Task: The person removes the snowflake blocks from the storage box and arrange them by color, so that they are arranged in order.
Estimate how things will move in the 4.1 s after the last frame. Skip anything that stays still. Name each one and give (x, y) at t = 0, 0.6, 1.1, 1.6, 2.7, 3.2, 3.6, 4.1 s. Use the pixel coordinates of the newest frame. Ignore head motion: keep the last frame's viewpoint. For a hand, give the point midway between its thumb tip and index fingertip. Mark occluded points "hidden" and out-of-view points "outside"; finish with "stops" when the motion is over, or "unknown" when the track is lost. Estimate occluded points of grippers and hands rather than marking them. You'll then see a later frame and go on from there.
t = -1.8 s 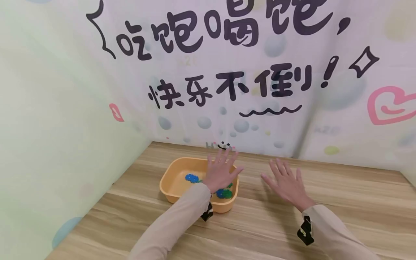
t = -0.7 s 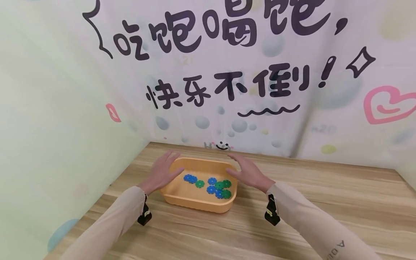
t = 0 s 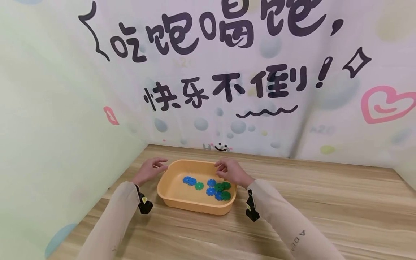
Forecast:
green snowflake block: (199, 186) (199, 186) (199, 186) (199, 191) (207, 180) (236, 172) (249, 175) (246, 183)
right hand: (215, 170) (204, 175) (196, 182) (197, 189) (206, 178) (235, 168) (248, 172) (246, 180)

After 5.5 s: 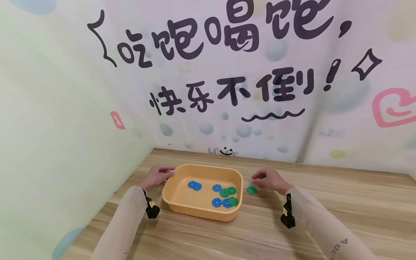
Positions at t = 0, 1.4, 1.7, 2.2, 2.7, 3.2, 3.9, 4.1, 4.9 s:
green snowflake block: (224, 193) (224, 193) (224, 193) (216, 195) (212, 198) (209, 199) (209, 197) (208, 196) (250, 176)
right hand: (251, 180) (213, 179) (214, 183) (212, 189) (209, 193) (208, 199) (209, 195) (207, 192) (249, 174)

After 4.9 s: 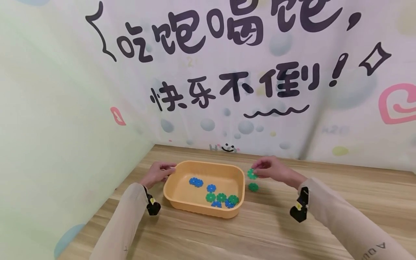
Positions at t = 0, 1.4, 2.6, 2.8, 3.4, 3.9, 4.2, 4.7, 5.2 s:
green snowflake block: (252, 174) (265, 188) stops
right hand: (251, 171) (264, 185) (228, 174) (216, 175) (205, 190) (205, 198) (206, 199) (207, 197) (208, 192)

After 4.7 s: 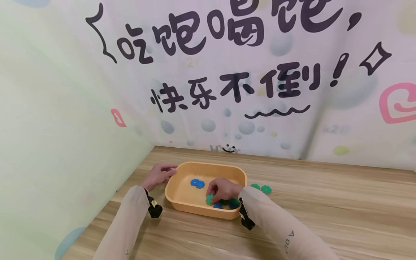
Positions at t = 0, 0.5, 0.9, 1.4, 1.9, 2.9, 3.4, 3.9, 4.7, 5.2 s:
green snowflake block: (210, 199) (211, 196) (218, 192) (246, 184) (273, 180) (278, 190) stops
right hand: (209, 198) (210, 193) (216, 189) (246, 180) (272, 177) (277, 188) (277, 188) (274, 178) (219, 179) (212, 190)

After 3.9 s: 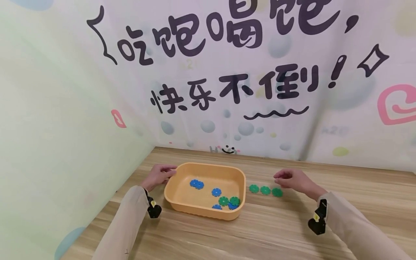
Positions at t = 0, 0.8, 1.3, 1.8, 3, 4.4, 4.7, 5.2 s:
green snowflake block: (224, 201) (224, 201) (224, 201) (223, 202) (211, 201) (210, 201) (209, 197) (225, 190)
right hand: (273, 179) (218, 180) (211, 190) (214, 196) (210, 199) (208, 197) (207, 194) (224, 188)

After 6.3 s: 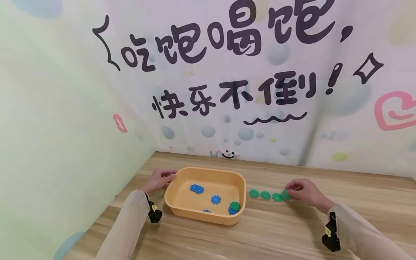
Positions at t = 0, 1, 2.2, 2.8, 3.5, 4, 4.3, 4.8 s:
green snowflake block: (235, 207) (235, 207) (235, 207) (235, 207) (235, 207) (226, 206) (218, 208) (219, 210)
right hand: (284, 191) (287, 196) (252, 183) (220, 184) (214, 192) (210, 195) (207, 193) (212, 205)

